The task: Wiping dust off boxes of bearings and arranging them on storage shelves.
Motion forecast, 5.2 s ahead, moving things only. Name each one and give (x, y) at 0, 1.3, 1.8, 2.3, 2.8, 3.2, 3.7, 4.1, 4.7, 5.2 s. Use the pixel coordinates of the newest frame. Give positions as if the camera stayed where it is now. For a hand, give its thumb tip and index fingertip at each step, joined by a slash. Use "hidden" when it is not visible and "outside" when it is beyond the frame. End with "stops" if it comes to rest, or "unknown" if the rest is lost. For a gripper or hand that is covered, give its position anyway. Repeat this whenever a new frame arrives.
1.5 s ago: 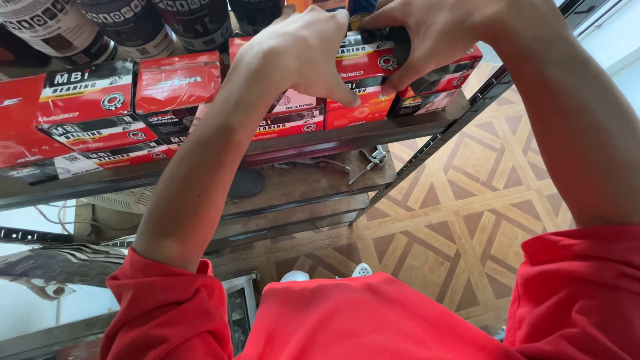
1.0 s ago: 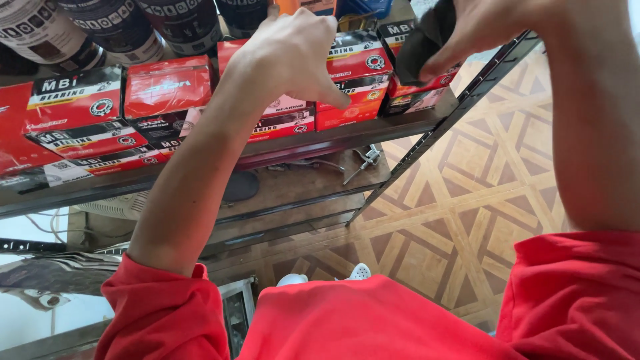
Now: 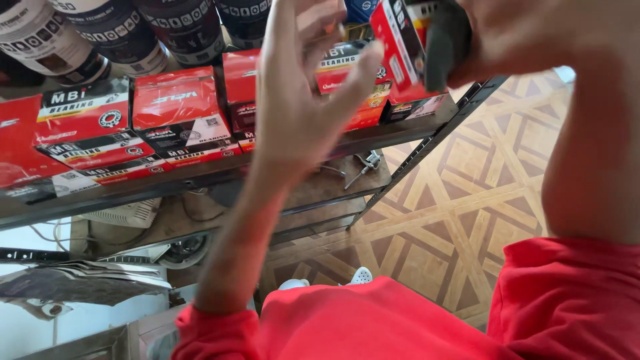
red and black MBi bearing box: (408, 48) (353, 249) (343, 252) (323, 252) (322, 231) (316, 244) (329, 246) (379, 280) (365, 239) (425, 251)
dark wiping cloth: (446, 42) (367, 231) (364, 235) (343, 234) (323, 253) (357, 253) (372, 245) (375, 256) (385, 241) (442, 213)
left hand: (375, 60)/outside (346, 248)/(361, 209) (339, 247)/(358, 207) (321, 224)/(350, 198) (302, 210)/(340, 215) (302, 220)/(338, 204) (310, 240)/(340, 184) (355, 264)/(371, 228) (335, 224)/(352, 200) (345, 260)/(357, 203)
right hand: (508, 88)/(482, 2) (370, 253)/(367, 216) (366, 249)/(362, 221) (328, 263)/(330, 223) (299, 305)/(327, 249) (357, 263)/(370, 225) (371, 267)/(371, 237) (379, 274)/(351, 248) (374, 283)/(378, 224) (436, 268)/(445, 200)

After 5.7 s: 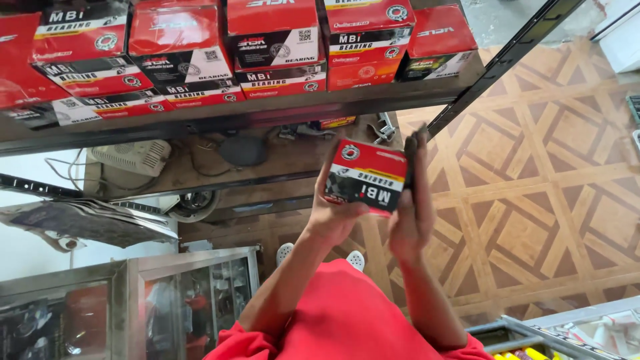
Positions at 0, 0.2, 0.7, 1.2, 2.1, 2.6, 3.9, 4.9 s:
red and black MBi bearing box: (366, 177) (337, 168) (359, 195) (336, 175) (356, 194) (332, 170) (331, 164) (348, 194)
dark wiping cloth: (414, 160) (367, 200) (399, 176) (376, 174) (397, 177) (362, 191) (373, 167) (377, 158)
left hand: (370, 211)/(339, 139) (345, 199)/(309, 133) (321, 201)/(340, 153) (324, 179)/(323, 158) (336, 238)/(339, 146) (332, 203)/(318, 153) (314, 170)/(305, 140) (328, 195)/(330, 155)
right hand: (405, 190)/(419, 150) (365, 228)/(381, 197) (397, 203)/(403, 172) (378, 211)/(378, 180) (399, 204)/(407, 181) (354, 217)/(357, 203) (345, 192)/(379, 168) (347, 238)/(355, 199)

